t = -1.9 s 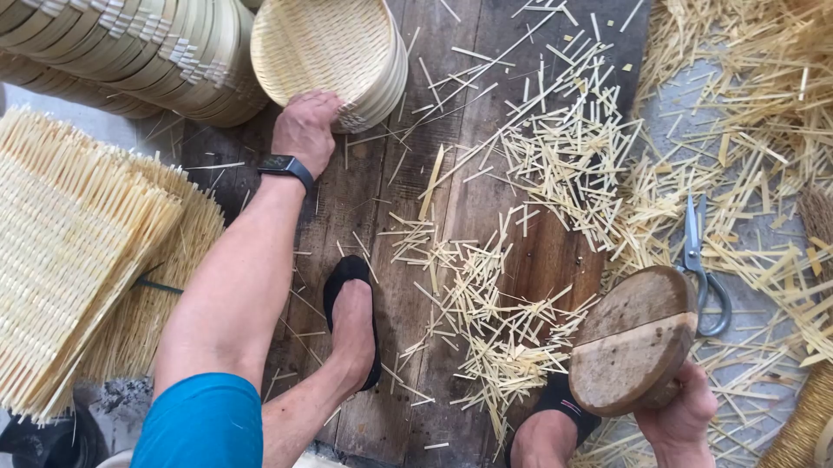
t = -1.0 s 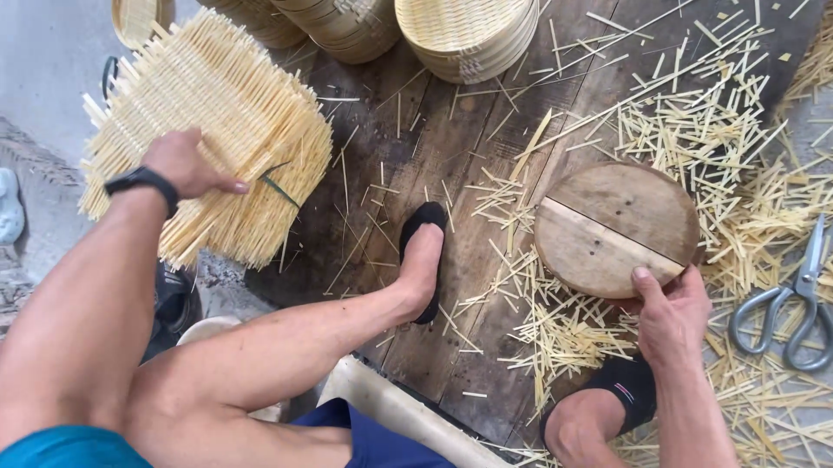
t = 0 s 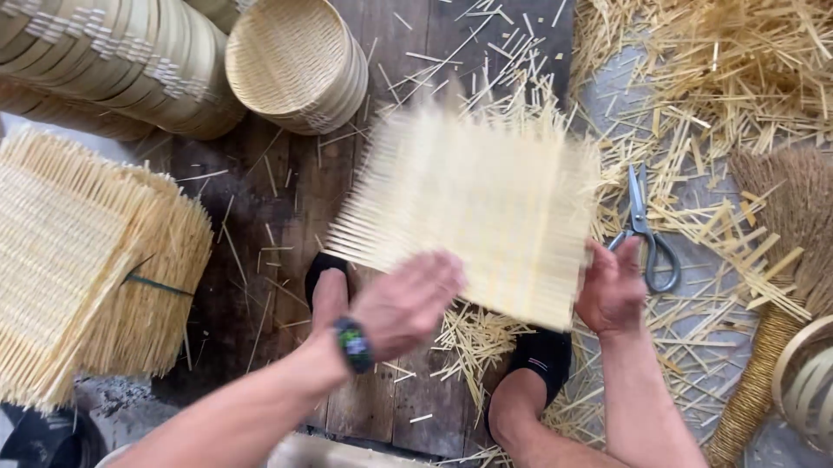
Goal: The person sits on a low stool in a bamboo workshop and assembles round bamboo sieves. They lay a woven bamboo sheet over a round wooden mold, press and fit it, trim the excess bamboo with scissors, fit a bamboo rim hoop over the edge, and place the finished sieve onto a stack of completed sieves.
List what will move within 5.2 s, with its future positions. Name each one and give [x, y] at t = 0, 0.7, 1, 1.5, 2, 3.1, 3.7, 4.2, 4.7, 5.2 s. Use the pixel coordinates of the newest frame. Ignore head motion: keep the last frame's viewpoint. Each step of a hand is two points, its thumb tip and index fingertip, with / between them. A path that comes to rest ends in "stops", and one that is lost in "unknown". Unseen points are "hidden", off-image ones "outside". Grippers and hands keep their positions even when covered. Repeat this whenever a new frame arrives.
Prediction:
woven bamboo sheet: [469, 208] [508, 230] [507, 232] [497, 230] stops
bamboo rim hoop: hidden hidden hidden [768, 317] [641, 237] [544, 251] [525, 206] [510, 253] [494, 219] [495, 225]
small bunch of bamboo hoops: hidden outside outside outside [770, 300] stops
left hand: [425, 285]/[451, 265] [427, 237]/[421, 223] [416, 230]/[390, 200] [380, 219]/[343, 192] [513, 213]/[520, 186] [453, 188]/[473, 211] [539, 264]/[529, 255] [442, 183]/[433, 210] [431, 202]/[426, 195] [436, 216]/[428, 210]
right hand: [606, 239]/[559, 234] [593, 271]/[610, 264] [767, 393]/outside [734, 348]/[736, 350] outside/[805, 337] [649, 192]/[639, 227] [618, 207]/[577, 214] [608, 199]/[612, 238] [558, 229]/[565, 213] [564, 229]/[570, 218]

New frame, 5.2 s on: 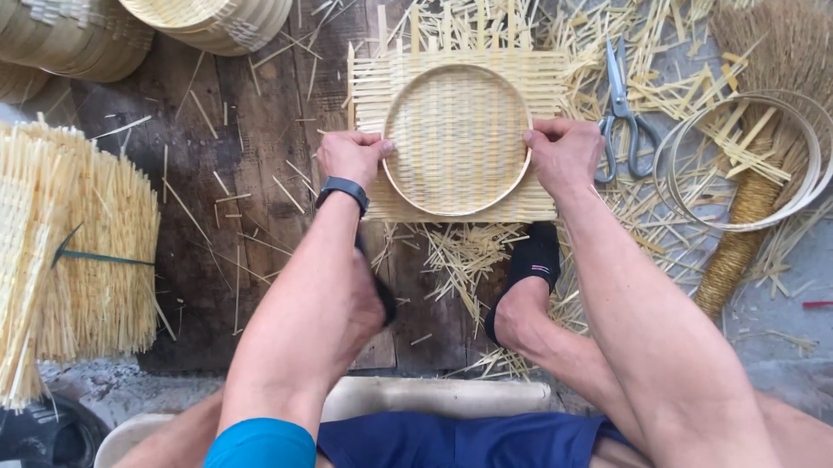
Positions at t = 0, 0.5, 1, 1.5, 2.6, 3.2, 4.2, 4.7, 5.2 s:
round wooden mold: hidden hidden hidden hidden hidden [466, 150] [458, 151] [469, 158] [471, 170]
woven bamboo sheet: [458, 137] [458, 137] [456, 125] [467, 123] [474, 113] [491, 146] [478, 139] [491, 146] [492, 158]
bamboo rim hoop: [457, 139] [461, 140] [464, 136] [471, 132] [462, 120] [466, 150] [458, 151] [469, 158] [471, 170]
large metal scissors: [621, 112] [621, 112] [621, 112] [621, 112] [621, 112] [628, 129] [571, 201] [555, 150] [564, 155]
left hand: [390, 141]/[380, 134] [393, 150]/[383, 142] [458, 81]/[453, 53] [463, 66]/[460, 55] [470, 79]/[458, 39] [459, 196]/[494, 133] [492, 185]/[477, 126] [493, 191]/[484, 139] [478, 216]/[493, 161]
right hand: [533, 129]/[538, 115] [534, 142]/[540, 137] [420, 217]/[434, 141] [428, 218]/[431, 157] [683, 63]/[669, 72] [592, 192]/[634, 169] [553, 224]/[587, 207] [555, 171]/[594, 166] [587, 161]/[602, 168]

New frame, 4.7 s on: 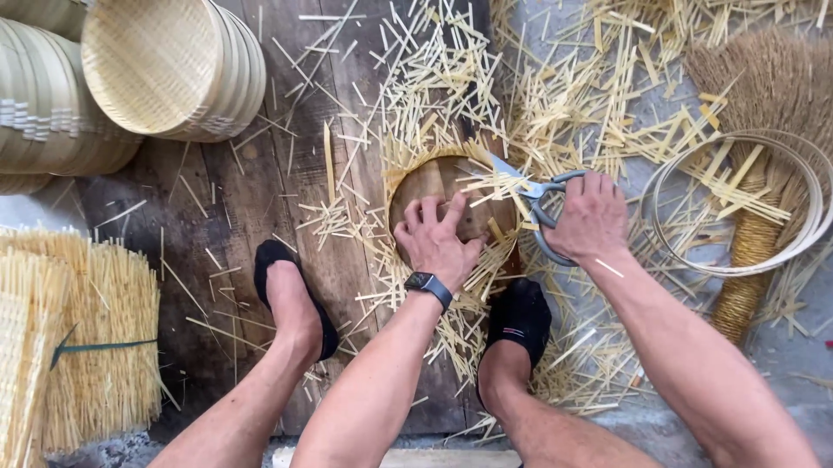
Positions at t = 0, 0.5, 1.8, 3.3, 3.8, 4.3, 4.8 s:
round wooden mold: [449, 212] [454, 222] [449, 222] [444, 218] [428, 222] [442, 222] [443, 223]
woven bamboo sheet: [449, 212] [454, 222] [449, 222] [444, 218] [428, 222] [442, 222] [443, 223]
bamboo rim hoop: [449, 212] [454, 222] [449, 222] [444, 218] [428, 222] [442, 222] [443, 223]
large metal scissors: [535, 191] [547, 194] [548, 195] [539, 183] [533, 188] [516, 183] [533, 187]
left hand: [477, 239]/[459, 192] [467, 264]/[474, 211] [465, 250]/[458, 185] [435, 251]/[470, 197] [477, 239]/[397, 186] [477, 234]/[394, 196] [474, 253]/[412, 180]
right hand: [543, 208]/[584, 197] [577, 192]/[595, 197] [571, 209]/[590, 210] [561, 189]/[584, 194] [547, 202]/[586, 192] [541, 202]/[569, 189] [562, 192]/[581, 186]

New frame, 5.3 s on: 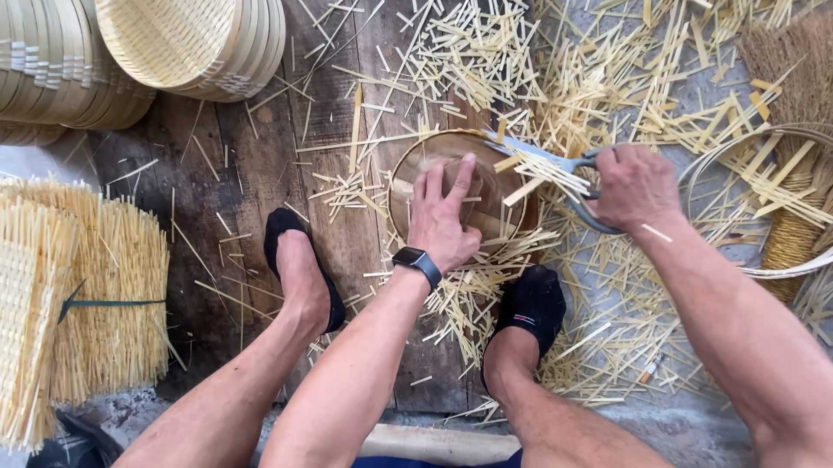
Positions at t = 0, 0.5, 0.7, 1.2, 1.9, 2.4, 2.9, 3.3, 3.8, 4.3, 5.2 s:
round wooden mold: [458, 195] [462, 200] [466, 202] [481, 221] [483, 216] [470, 173] [485, 183] [487, 198] [602, 197] [608, 214] [468, 188]
woven bamboo sheet: [458, 195] [462, 200] [466, 202] [482, 220] [483, 216] [470, 173] [475, 177] [461, 179] [446, 166] [176, 6] [152, 7]
bamboo rim hoop: [458, 195] [462, 200] [466, 202] [482, 220] [483, 216] [470, 173] [475, 177] [461, 179] [446, 166] [176, 6] [152, 7]
large metal scissors: [565, 166] [619, 142] [644, 138] [640, 131] stops
left hand: [465, 231]/[473, 152] [466, 217]/[473, 152] [444, 145]/[427, 133] [498, 154]/[485, 158] [427, 201]/[415, 198] [441, 222]/[447, 225] [462, 221]/[438, 185] [403, 195]/[424, 174] [394, 222]/[390, 191] [230, 93]/[236, 78] [406, 196]/[396, 179]
right hand: [592, 180]/[610, 175] [616, 181]/[639, 189] [608, 194]/[657, 177] [542, 209]/[546, 212] [548, 223]/[549, 223] [506, 219]/[508, 217] [508, 206]/[493, 189] [514, 217]/[496, 201] [657, 229]/[619, 194] [662, 236]/[634, 203] [540, 172]/[513, 160]

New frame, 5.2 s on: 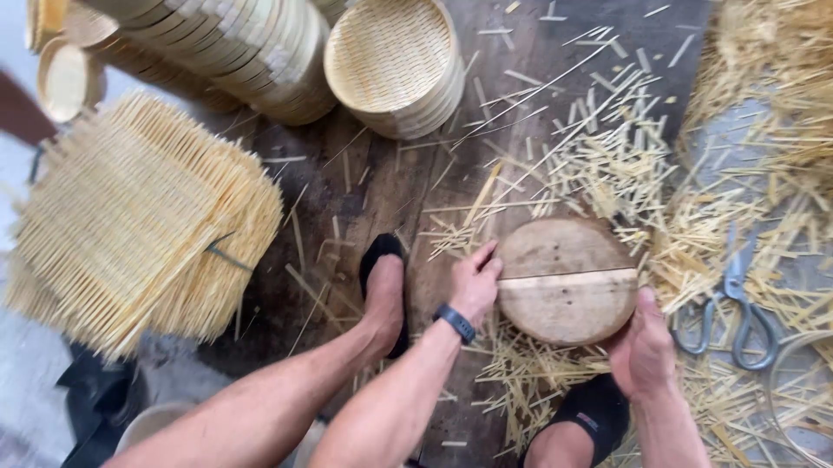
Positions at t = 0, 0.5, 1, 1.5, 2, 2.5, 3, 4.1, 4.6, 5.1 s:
round wooden mold: [566, 281] [572, 262] [571, 257] hidden hidden hidden hidden hidden hidden hidden
woven bamboo sheet: [124, 221] [118, 180] [69, 92] [562, 286] [559, 274] [572, 257] [600, 290] stops
bamboo rim hoop: hidden hidden hidden hidden hidden outside outside [776, 385] [767, 353] [701, 329]
left hand: [509, 260]/[501, 242] [397, 243]/[408, 258] [401, 256]/[395, 266] [516, 349]/[536, 327] [484, 256]/[477, 241] [507, 237]/[476, 194] [503, 240]/[476, 188] [789, 393]/[794, 378] [639, 283]/[660, 302] [593, 202]/[583, 238]
right hand: [643, 299]/[615, 278] [610, 303]/[597, 300] [631, 301]/[623, 300] [645, 313]/[625, 303] [603, 310]/[612, 298] outside outside unknown

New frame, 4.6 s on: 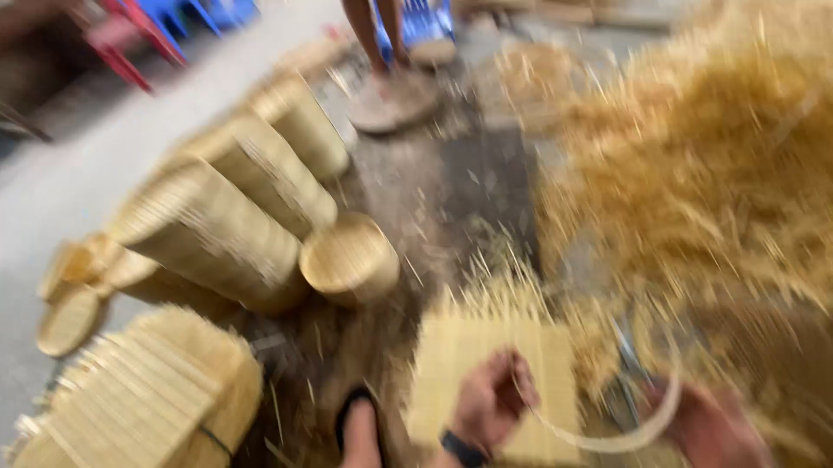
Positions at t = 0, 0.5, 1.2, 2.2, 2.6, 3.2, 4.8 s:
woven bamboo sheet: [492, 383] [492, 383] [492, 383] [492, 383] [492, 383] [492, 383] [511, 357]
bamboo rim hoop: [599, 377] [534, 361] [512, 368] [489, 385] [498, 387] [503, 391] [504, 377]
left hand: [498, 352]/[512, 358] [449, 310]/[451, 332] [452, 310]/[461, 325] [437, 376]/[431, 369] [445, 376]/[438, 370] [447, 388]/[445, 384] [494, 344]/[496, 343]
right hand: [732, 379]/[665, 382] [601, 319]/[587, 342] [577, 332]/[573, 353] [544, 384]/[552, 379] [550, 386]/[559, 382] [558, 394]/[564, 391] unknown

